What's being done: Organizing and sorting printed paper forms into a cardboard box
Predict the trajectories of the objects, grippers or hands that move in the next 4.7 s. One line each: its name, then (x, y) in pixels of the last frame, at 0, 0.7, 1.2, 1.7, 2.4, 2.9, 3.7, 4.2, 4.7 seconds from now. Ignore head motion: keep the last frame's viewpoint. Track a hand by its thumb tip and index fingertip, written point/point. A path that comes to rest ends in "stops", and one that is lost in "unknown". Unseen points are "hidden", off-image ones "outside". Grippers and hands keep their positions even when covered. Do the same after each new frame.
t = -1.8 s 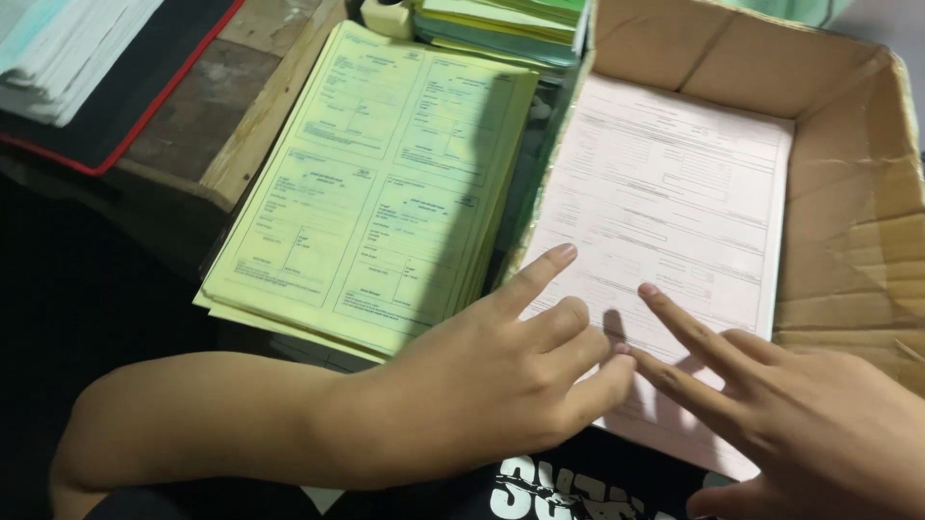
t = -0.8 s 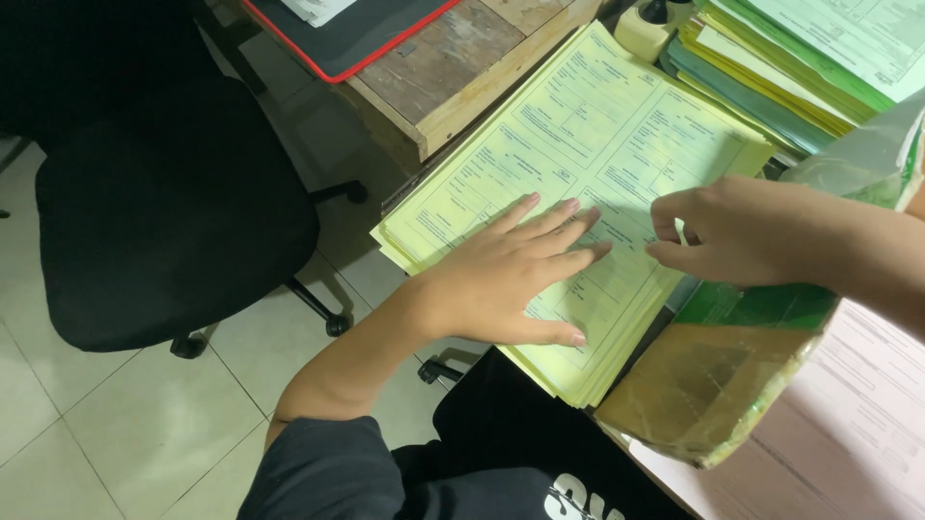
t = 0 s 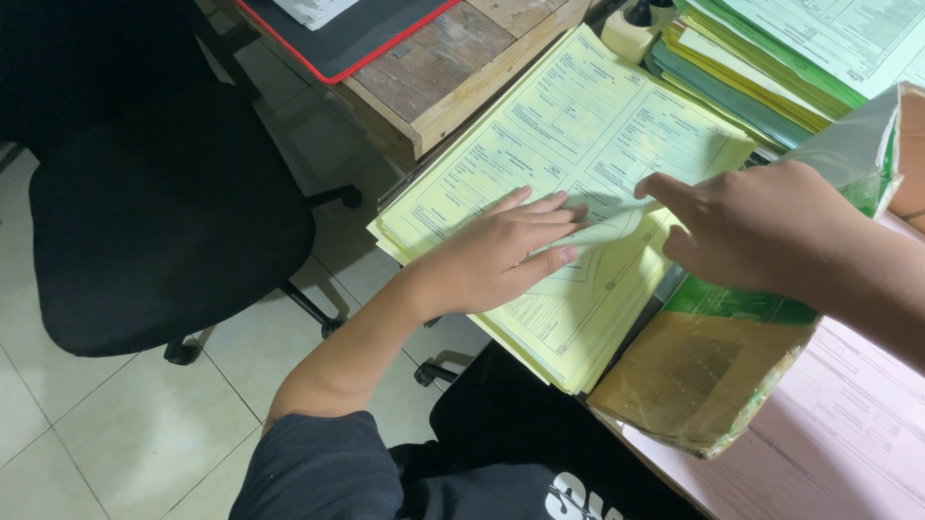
yellow four-panel form: (578, 170) (865, 204) hidden hidden outside outside stops
left hand: (574, 256)/(598, 221) (484, 255)/(657, 182) unknown
right hand: (679, 227)/(651, 181) outside unknown

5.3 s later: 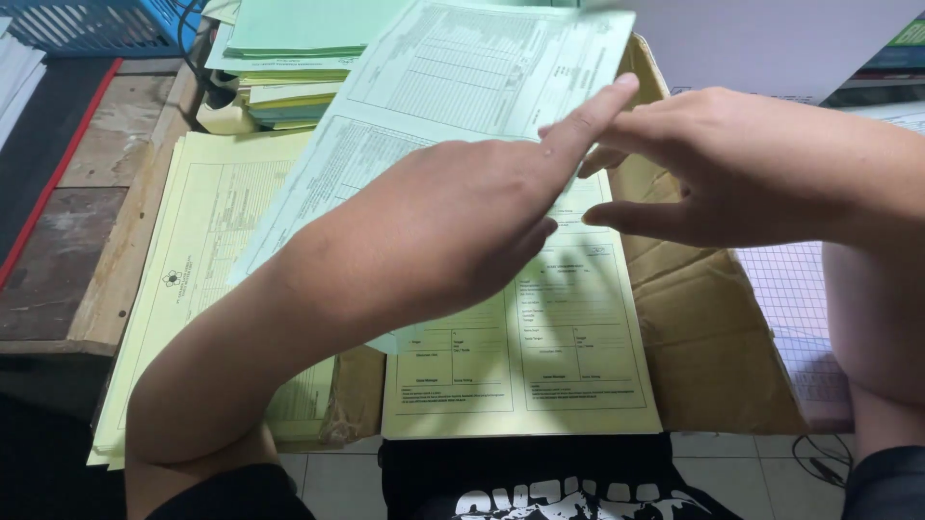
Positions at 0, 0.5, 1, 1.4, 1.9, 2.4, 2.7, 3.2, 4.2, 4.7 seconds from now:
green printed form: (441, 130) (536, 211) (555, 246) (529, 237) (533, 247) (519, 250) (520, 246) (533, 251) stops
left hand: (540, 217)/(613, 76) (557, 236)/(586, 83) (504, 202)/(515, 109) (498, 197)/(505, 106) (513, 201)/(516, 130) (517, 201)/(519, 126) (519, 195)/(522, 119) (510, 181)/(508, 105) (519, 124)/(454, 91) (780, 322)/(764, 218)
right hand: (600, 221)/(566, 129) (637, 182)/(639, 182) (631, 206)/(614, 204) (621, 184)/(568, 176) (637, 216)/(587, 204) (639, 227)/(571, 197) (639, 219)/(578, 182) (715, 92)/(710, 25) (753, 150)/(723, 91) outside

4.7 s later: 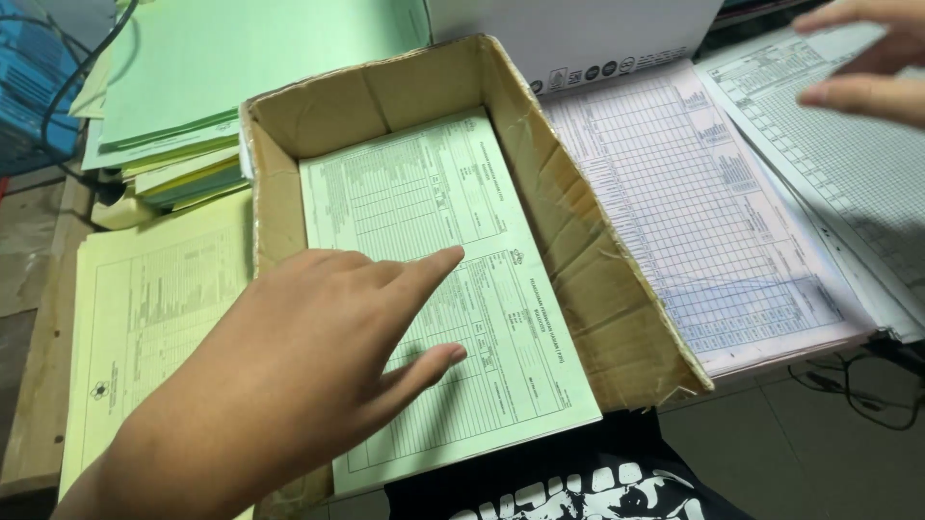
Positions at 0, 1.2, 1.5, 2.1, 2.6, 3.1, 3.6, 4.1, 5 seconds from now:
white grid form: (853, 152) outside outside outside outside outside (410, 318) (341, 379) (330, 381)
left hand: (458, 359)/(453, 249) (832, 353)/(736, 288) (858, 350)/(730, 301) (854, 357)/(729, 304) (884, 316)/(814, 265) (778, 276)/(904, 205) (319, 436)/(333, 432) outside/(293, 515) outside/(302, 519)
right hand: (826, 119)/(820, 44) outside outside outside outside outside/(901, 245) (556, 450)/(524, 440) (476, 481)/(427, 477) (452, 485)/(412, 464)

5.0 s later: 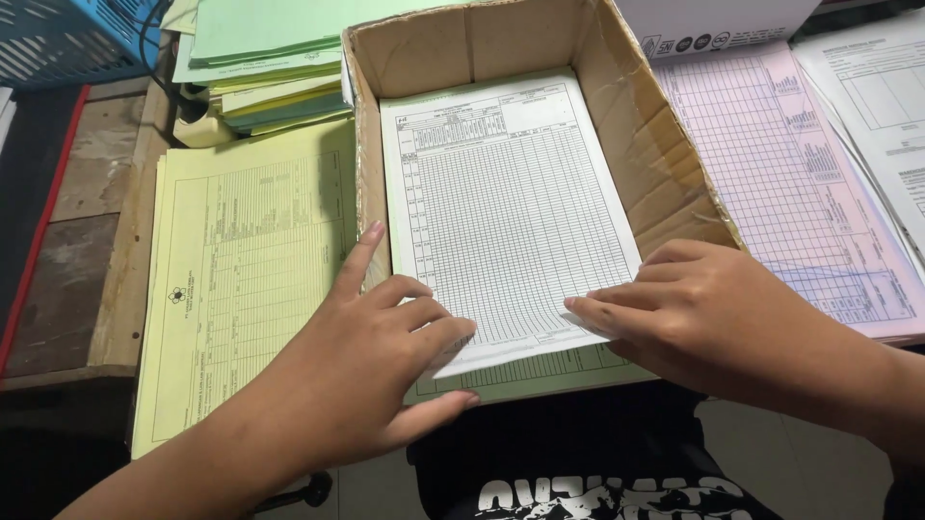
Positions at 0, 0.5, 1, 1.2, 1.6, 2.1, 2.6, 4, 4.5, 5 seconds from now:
white grid form: (499, 224) (499, 223) (503, 221) (501, 212) (499, 221) (504, 227) (501, 227) (502, 231) (511, 236) (523, 228)
left hand: (475, 405)/(463, 349) (489, 404)/(476, 339) (455, 373)/(470, 335) (457, 360)/(478, 338) (463, 369)/(485, 349) (464, 374)/(482, 352) (458, 384)/(476, 348) (451, 416)/(436, 340) (442, 423)/(451, 328) (464, 429)/(467, 321)
right hand: (605, 337)/(572, 310) (598, 342)/(559, 305) (599, 372)/(559, 307) (592, 393)/(560, 304) (582, 405)/(557, 306) (589, 393)/(559, 315) (599, 376)/(560, 309) (644, 390)/(586, 310) (652, 395)/(592, 308) (659, 385)/(620, 298)

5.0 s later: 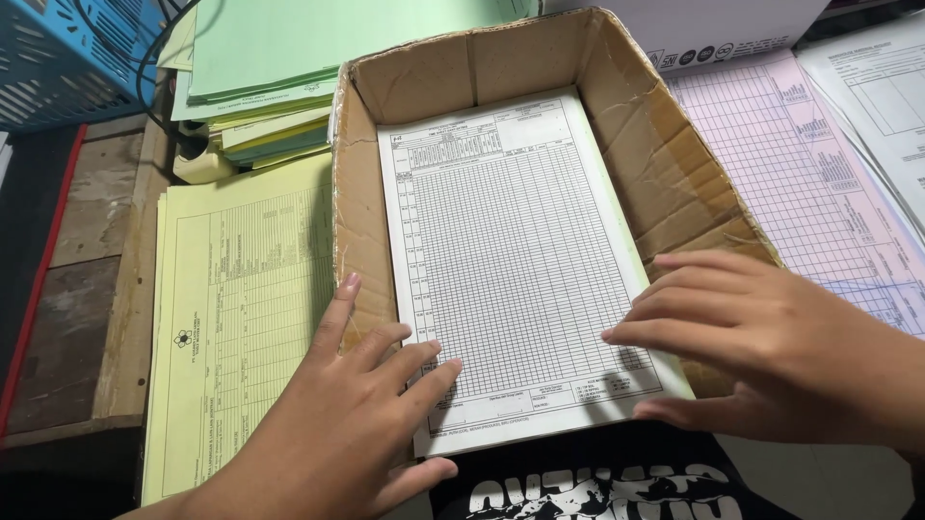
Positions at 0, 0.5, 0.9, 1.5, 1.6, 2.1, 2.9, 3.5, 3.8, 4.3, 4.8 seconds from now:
pink grid form: (788, 181) (788, 181) (788, 181) (788, 181) (788, 181) outside outside outside outside (494, 274) (372, 272)
left hand: (452, 475)/(454, 364) (386, 412)/(376, 284) (428, 351)/(396, 203) (797, 360)/(826, 284) (834, 333)/(786, 295) (828, 282)/(801, 273) (885, 241)/(864, 254) outside outside (416, 421)/(404, 415) (360, 433)/(355, 443)
right hand: (644, 431)/(603, 343) (747, 356)/(717, 209) (790, 332)/(756, 232) (782, 402)/(756, 282) (787, 398)/(757, 300) (856, 358)/(811, 338) outside outside outside (629, 371)/(588, 358) (503, 425)/(498, 395)

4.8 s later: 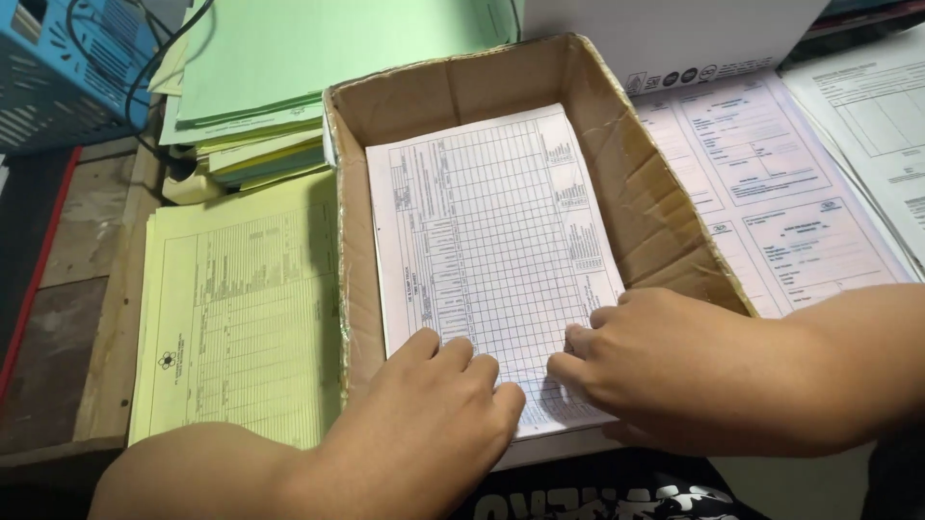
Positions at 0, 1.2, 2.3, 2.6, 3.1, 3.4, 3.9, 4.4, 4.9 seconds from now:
pink grid form: (491, 260) (500, 297) stops
yellow form with flower logo: (238, 325) (238, 325) (238, 325) (238, 325) (238, 325) (238, 325) (129, 381) (202, 386) (405, 293)
open brown cardboard box: (513, 253) (513, 253) (514, 255) (507, 260) (527, 266) stops
left hand: (477, 411)/(473, 420) (374, 165)/(263, 132) (375, 226)/(364, 105) (376, 243)/(353, 105) (297, 412)/(230, 289) (302, 485)/(240, 395) (133, 505)/(162, 415) outside/(181, 446) (240, 428)/(270, 402)
right hand: (606, 404)/(602, 375) (587, 170)/(580, 46) (558, 201)/(584, 152) (539, 208)/(552, 126) (426, 369)/(291, 315) (311, 423)/(354, 351) (310, 362)/(214, 275) (226, 322)/(192, 323) (494, 146)/(472, 157)

